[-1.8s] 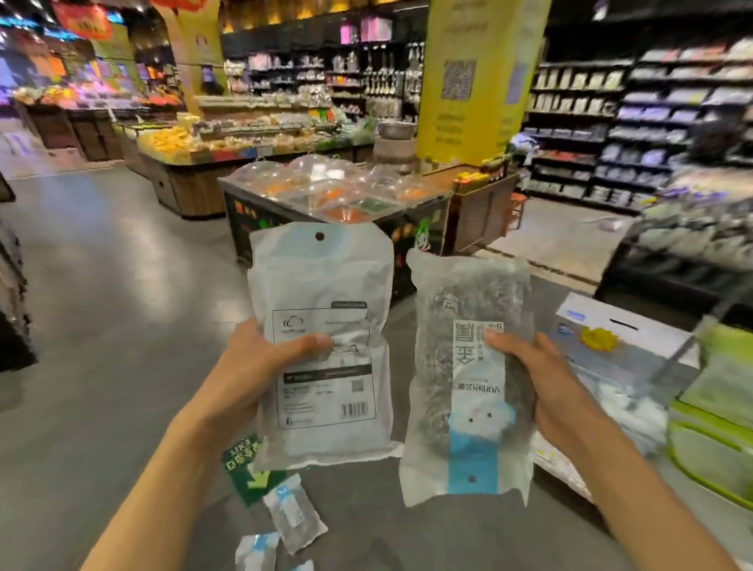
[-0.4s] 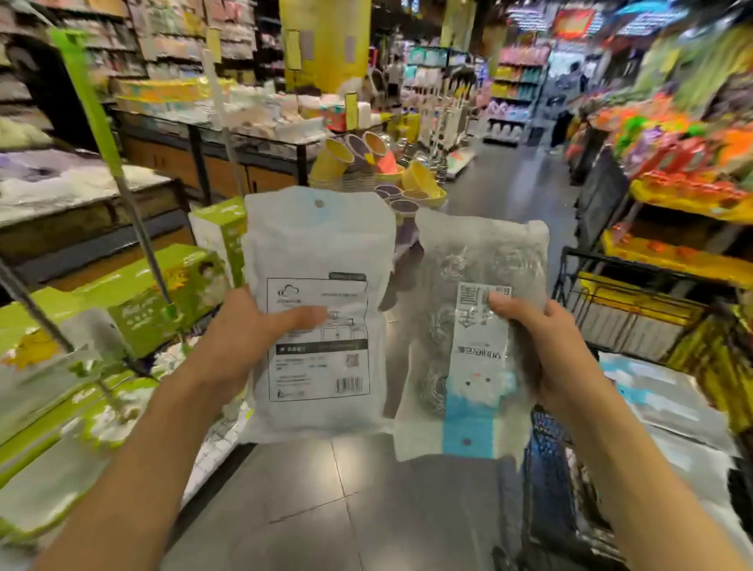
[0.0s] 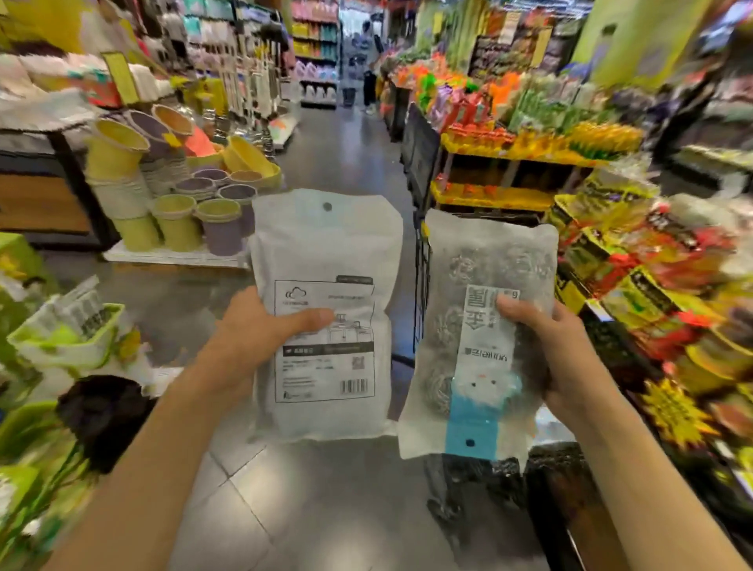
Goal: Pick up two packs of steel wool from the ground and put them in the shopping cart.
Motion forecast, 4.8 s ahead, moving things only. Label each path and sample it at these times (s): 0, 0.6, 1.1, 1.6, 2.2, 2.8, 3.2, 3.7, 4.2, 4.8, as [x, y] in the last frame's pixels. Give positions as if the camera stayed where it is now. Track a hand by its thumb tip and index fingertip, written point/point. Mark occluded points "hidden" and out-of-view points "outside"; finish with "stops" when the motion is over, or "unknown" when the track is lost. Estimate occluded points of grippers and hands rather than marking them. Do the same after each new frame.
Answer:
white steel wool pack: [325, 316] [441, 219] [473, 193] [500, 183] [517, 230] [507, 279] [507, 285] [507, 260] stops
blue-striped steel wool pack: [480, 336] [518, 267] [531, 246] [543, 239] [540, 292] [522, 333] [519, 338] [512, 338] [512, 338] hidden
left hand: [332, 320]/[325, 293] [442, 226]/[441, 214] [476, 206]/[476, 200] [505, 206]/[511, 203] [516, 249]/[523, 249] [505, 291]/[509, 290] [507, 297]/[512, 297] [525, 282]/[542, 270] [565, 243]/[598, 236] [640, 388]/outside
right hand: [499, 303]/[491, 292] [536, 242]/[535, 241] [544, 226]/[545, 228] [561, 226]/[567, 232] [561, 278]/[572, 289] [540, 317]/[544, 336] [536, 327]/[546, 344] [539, 294]/[572, 311] [563, 267]/[623, 290] [592, 438]/outside

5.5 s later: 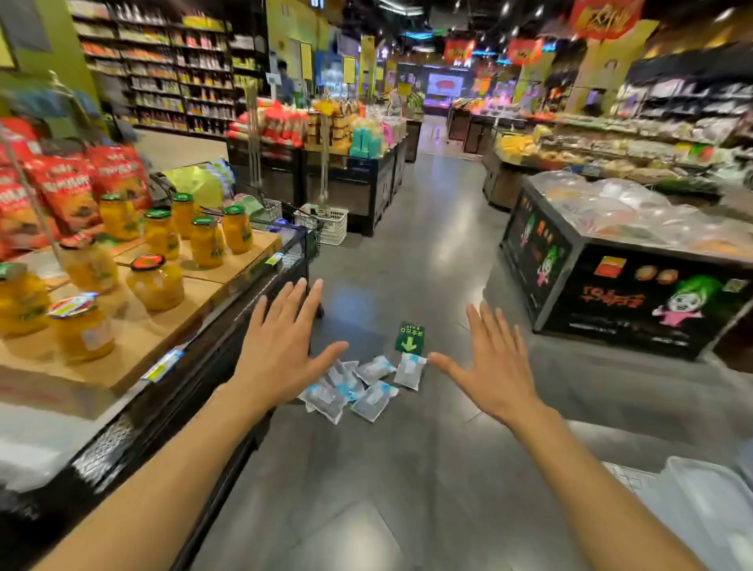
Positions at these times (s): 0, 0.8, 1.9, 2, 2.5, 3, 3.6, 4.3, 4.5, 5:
blue-striped steel wool pack: [375, 370] [375, 370] [375, 370] [375, 370] [375, 370] [375, 370] [373, 370] [375, 349] [380, 328] [399, 217]
blue-striped steel wool pack: [409, 371] [409, 371] [409, 371] [409, 371] [409, 371] [409, 371] [408, 372] [406, 358] [409, 339] [437, 224]
left hand: [344, 339]/[315, 281] [374, 241]/[361, 219] [389, 261]/[383, 252] [388, 280]/[382, 270] [382, 352]/[377, 339] [379, 357]/[373, 345] [376, 367]/[366, 356] [380, 352]/[375, 348] [382, 332]/[379, 327] [402, 223]/[400, 217]
right hand: [433, 350]/[473, 299] [416, 255]/[443, 234] [409, 261]/[425, 257] [407, 280]/[422, 275] [396, 353]/[409, 344] [408, 360]/[421, 356] [402, 369]/[408, 372] [403, 359]/[406, 357] [405, 339]/[409, 337] [433, 224]/[439, 221]

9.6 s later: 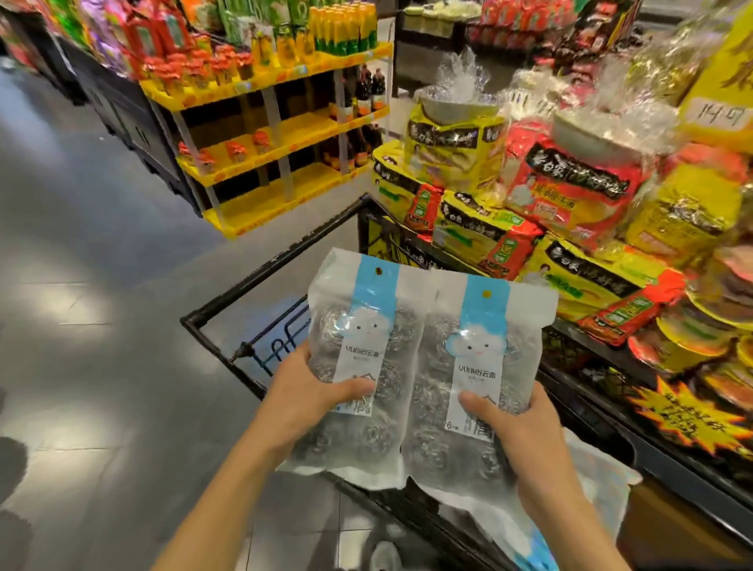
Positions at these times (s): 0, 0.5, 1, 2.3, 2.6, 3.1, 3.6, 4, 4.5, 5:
blue-striped steel wool pack: [359, 369] [389, 312] [374, 308] [386, 336] [386, 336] hidden hidden hidden hidden hidden
blue-striped steel wool pack: [476, 391] [470, 339] [448, 361] [445, 371] [445, 371] [445, 371] hidden hidden hidden hidden
left hand: [374, 390]/[350, 350] [395, 328]/[390, 302] [382, 319]/[379, 299] [423, 315]/[442, 276] [469, 318]/[495, 280] outside unknown
right hand: [460, 399]/[485, 370] [463, 351]/[498, 346] [446, 366]/[487, 368] [464, 338]/[527, 326] [538, 377]/[626, 370] outside unknown

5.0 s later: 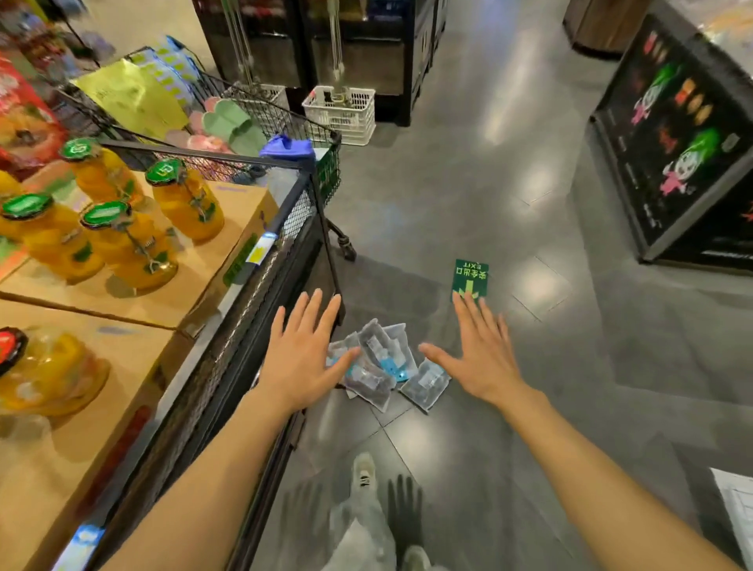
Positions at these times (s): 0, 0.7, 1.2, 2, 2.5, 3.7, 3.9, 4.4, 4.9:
white steel wool pack: hidden hidden [344, 364] [344, 364] [339, 362] [359, 356] [361, 341] [394, 229] [545, 101]
blue-striped steel wool pack: [364, 377] [364, 377] [364, 377] [364, 379] [373, 381] [390, 350] [395, 339] [445, 254] [645, 148]
left hand: [357, 345]/[334, 294] [353, 323]/[338, 303] [354, 359]/[342, 338] [345, 380]/[331, 358] [327, 378]/[326, 352] [353, 348]/[351, 339] [355, 333]/[354, 325] [392, 230]/[382, 223] [543, 99]/[536, 90]
right hand: [423, 342]/[458, 288] [388, 324]/[405, 298] [373, 357]/[380, 332] [359, 382]/[371, 363] [372, 382]/[378, 369] [391, 350]/[392, 340] [395, 339]/[398, 329] [444, 253]/[454, 239] [633, 149]/[666, 126]

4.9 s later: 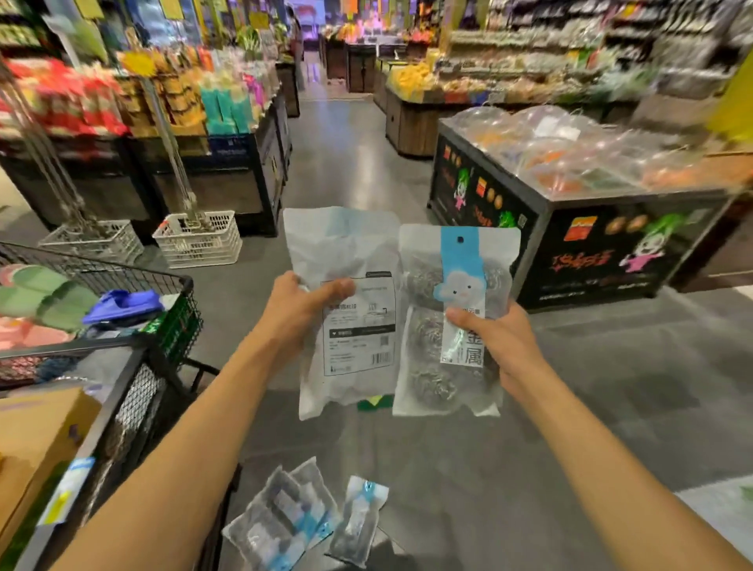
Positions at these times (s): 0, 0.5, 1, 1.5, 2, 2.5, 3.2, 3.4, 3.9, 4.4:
white steel wool pack: [348, 311] [616, 288] outside hidden hidden hidden hidden hidden hidden hidden
blue-striped steel wool pack: [454, 320] outside outside hidden hidden hidden hidden hidden hidden hidden
left hand: [353, 291]/[346, 277] [618, 274]/[608, 260] outside unknown
right hand: [446, 317]/[464, 291] [741, 324]/outside outside unknown

